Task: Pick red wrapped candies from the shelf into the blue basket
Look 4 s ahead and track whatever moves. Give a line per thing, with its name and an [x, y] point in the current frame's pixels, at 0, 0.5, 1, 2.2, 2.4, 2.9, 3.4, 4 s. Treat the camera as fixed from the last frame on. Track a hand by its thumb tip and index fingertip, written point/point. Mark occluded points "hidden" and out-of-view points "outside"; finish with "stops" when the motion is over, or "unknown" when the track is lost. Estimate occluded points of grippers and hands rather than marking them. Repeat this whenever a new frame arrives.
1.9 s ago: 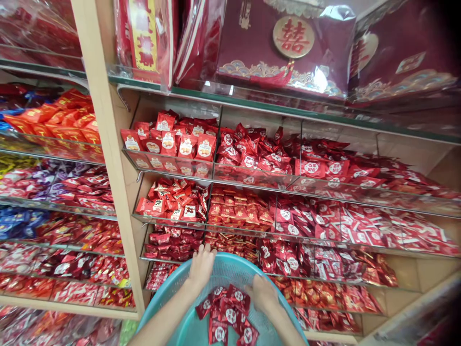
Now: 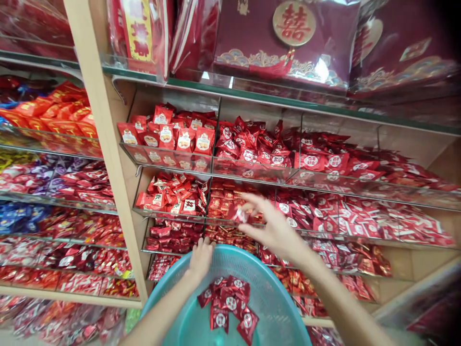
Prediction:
blue plastic basket: [225, 308] [222, 307] [222, 309] [219, 269] [219, 266] [219, 264] [219, 265] [219, 268]
red wrapped candy: [238, 214] [232, 274] [228, 278] hidden hidden hidden hidden hidden
red wrapped candy: hidden hidden hidden hidden hidden hidden [260, 146] [263, 126]
right hand: [244, 224]/[242, 195] [237, 281]/[229, 259] [228, 288]/[222, 264] [249, 186]/[246, 181] [258, 156]/[256, 152] [247, 151]/[252, 142] [250, 147]/[252, 145] [274, 139]/[270, 143]

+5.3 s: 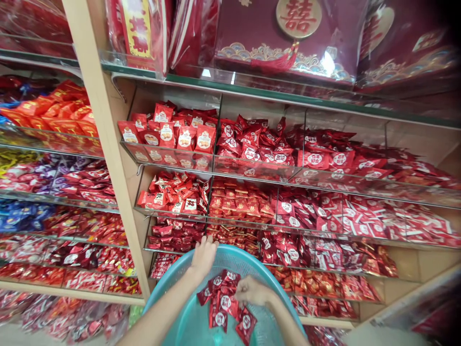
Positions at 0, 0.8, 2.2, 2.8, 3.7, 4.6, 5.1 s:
blue plastic basket: [223, 307] [221, 293] [219, 279] [223, 296] [223, 303] [219, 280] [222, 294]
red wrapped candy: hidden hidden [249, 138] [269, 160] [226, 287] hidden hidden
red wrapped candy: hidden hidden hidden hidden hidden [247, 150] [235, 208]
right hand: [233, 299]/[238, 303] [231, 275]/[237, 287] [243, 144]/[254, 138] [274, 152]/[279, 147] [228, 303]/[223, 285] [242, 150]/[240, 147] [250, 210]/[246, 212]

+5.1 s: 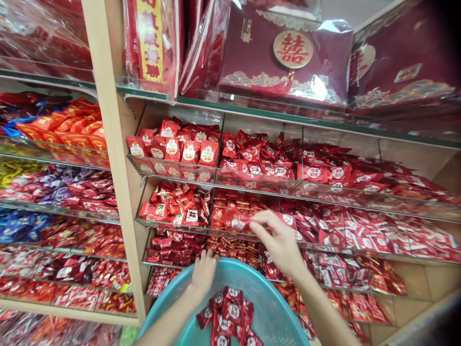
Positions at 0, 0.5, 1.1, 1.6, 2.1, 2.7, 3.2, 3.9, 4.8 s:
blue plastic basket: [223, 313] [223, 324] [223, 327] [225, 329] [225, 330] [226, 331] [225, 317] [221, 296] [223, 301]
red wrapped candy: [238, 222] [235, 271] [236, 278] [239, 279] [246, 279] [227, 289] [216, 291] stops
left hand: [211, 264]/[217, 261] [212, 267]/[217, 262] [229, 274]/[229, 277] [230, 271]/[228, 277] [217, 266]/[220, 263] [208, 261]/[200, 256] [207, 260]/[200, 250] stops
right hand: [253, 223]/[248, 225] [244, 269]/[243, 276] [245, 276]/[242, 279] [247, 276]/[245, 282] [250, 274]/[252, 282] [232, 281]/[233, 286] [225, 283]/[223, 278] [269, 169]/[276, 166] [275, 159]/[284, 157]

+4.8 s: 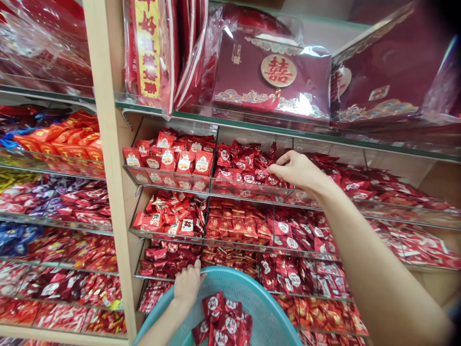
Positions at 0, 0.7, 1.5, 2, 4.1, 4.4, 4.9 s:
blue plastic basket: [219, 317] [220, 333] [220, 342] outside outside [221, 345] [219, 316]
red wrapped candy: [274, 176] [241, 272] [232, 272] [233, 275] [232, 325] stops
left hand: [201, 272]/[197, 262] [210, 265]/[207, 272] [227, 268]/[222, 280] [228, 270]/[221, 283] [205, 273]/[203, 268] [204, 274]/[203, 268] [201, 273]/[202, 268]
right hand: [267, 169]/[277, 167] [243, 271]/[245, 272] [237, 286]/[237, 296] [240, 291]/[241, 301] [255, 345]/[257, 319] outside/[253, 323] [266, 232]/[270, 237]

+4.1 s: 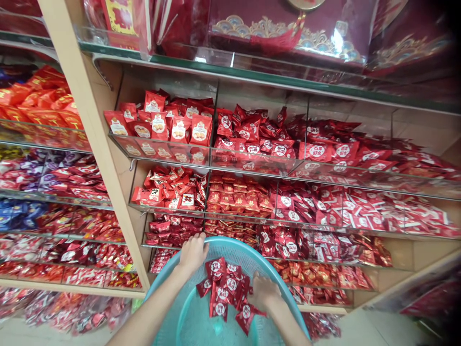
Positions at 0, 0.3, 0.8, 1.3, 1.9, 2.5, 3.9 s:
blue plastic basket: [224, 304] [223, 299] [220, 277] [223, 280] [223, 285] [223, 285] [223, 297]
red wrapped candy: hidden hidden hidden hidden [283, 143] [296, 148] [247, 278]
right hand: [252, 298]/[255, 278] [246, 299]/[251, 281] [268, 205]/[272, 209] [267, 149]/[283, 136] [270, 148]/[279, 139] [302, 134]/[299, 128] [245, 255]/[240, 251]

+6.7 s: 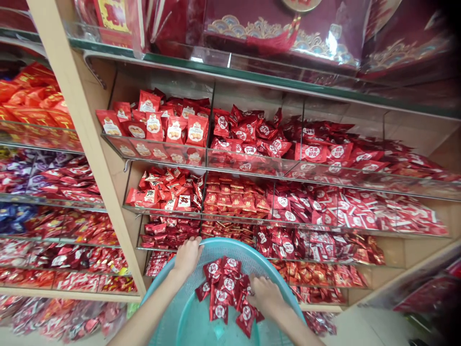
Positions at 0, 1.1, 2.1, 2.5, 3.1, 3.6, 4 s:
blue plastic basket: [222, 304] [221, 283] [224, 302] [223, 302] [221, 300] [221, 288] [219, 275]
red wrapped candy: [277, 146] [276, 145] [261, 198] [250, 275] [251, 284] stops
right hand: [252, 295]/[251, 284] [268, 149]/[281, 143] [261, 204]/[270, 202] [255, 279]/[253, 275] [257, 289]/[250, 273] [253, 255]/[254, 252] [272, 149]/[278, 146]

